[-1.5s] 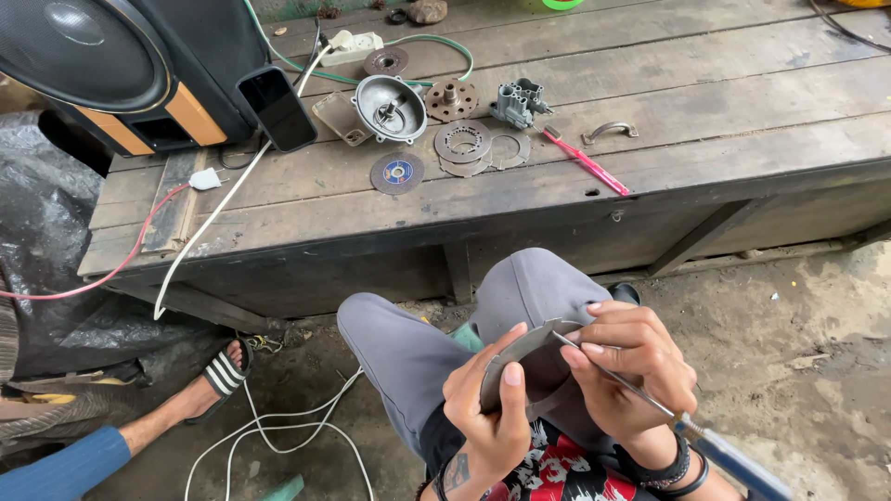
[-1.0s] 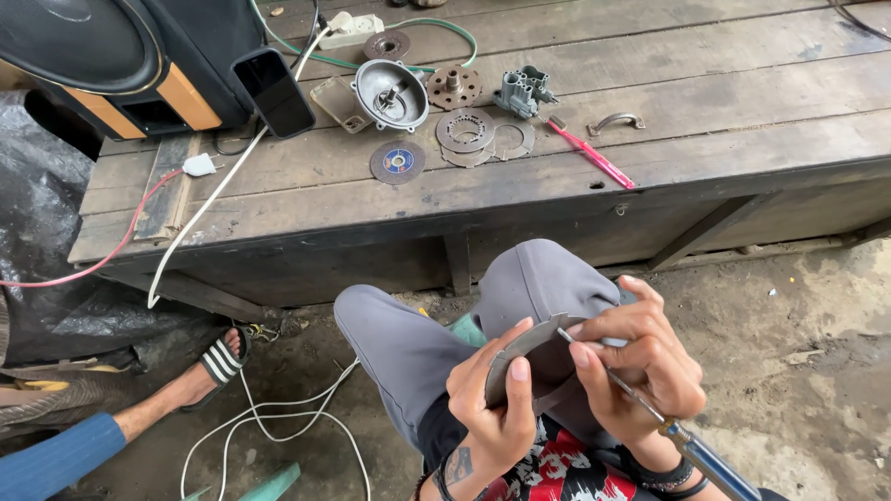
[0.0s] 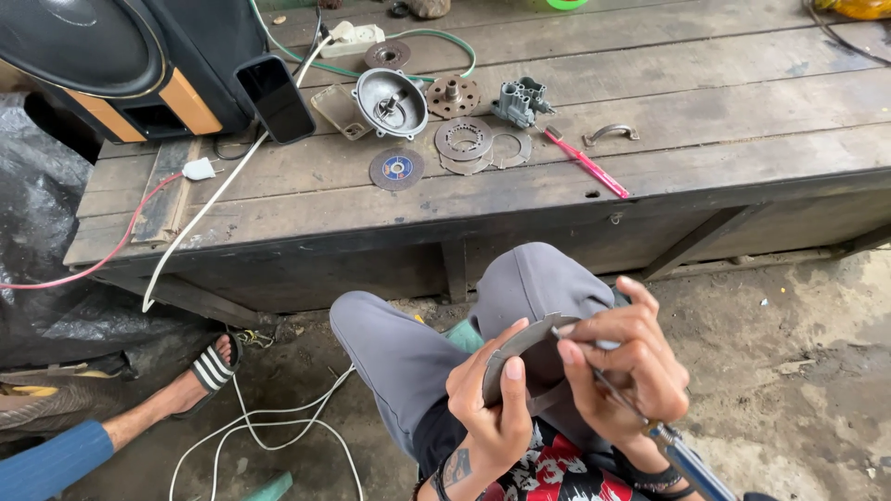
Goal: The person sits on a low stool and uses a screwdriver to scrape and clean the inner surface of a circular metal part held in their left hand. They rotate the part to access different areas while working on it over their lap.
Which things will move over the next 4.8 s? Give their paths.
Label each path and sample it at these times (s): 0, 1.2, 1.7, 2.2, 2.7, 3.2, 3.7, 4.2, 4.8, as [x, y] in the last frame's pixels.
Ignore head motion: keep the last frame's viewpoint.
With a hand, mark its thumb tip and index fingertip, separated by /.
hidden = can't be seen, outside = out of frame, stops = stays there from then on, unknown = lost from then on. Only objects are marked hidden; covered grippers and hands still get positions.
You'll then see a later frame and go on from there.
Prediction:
blue-handled screwdriver: [659, 433] [659, 427] [655, 442] [660, 427] [657, 443] [659, 426] [663, 414] [669, 435] [663, 440]
right hand: [572, 337]/[586, 369] [573, 334]/[583, 361] [569, 346]/[582, 373] [576, 337]/[585, 364] [570, 347]/[579, 370] [574, 334]/[585, 360] [586, 322]/[595, 351] [584, 343]/[595, 364] [577, 346]/[588, 371]

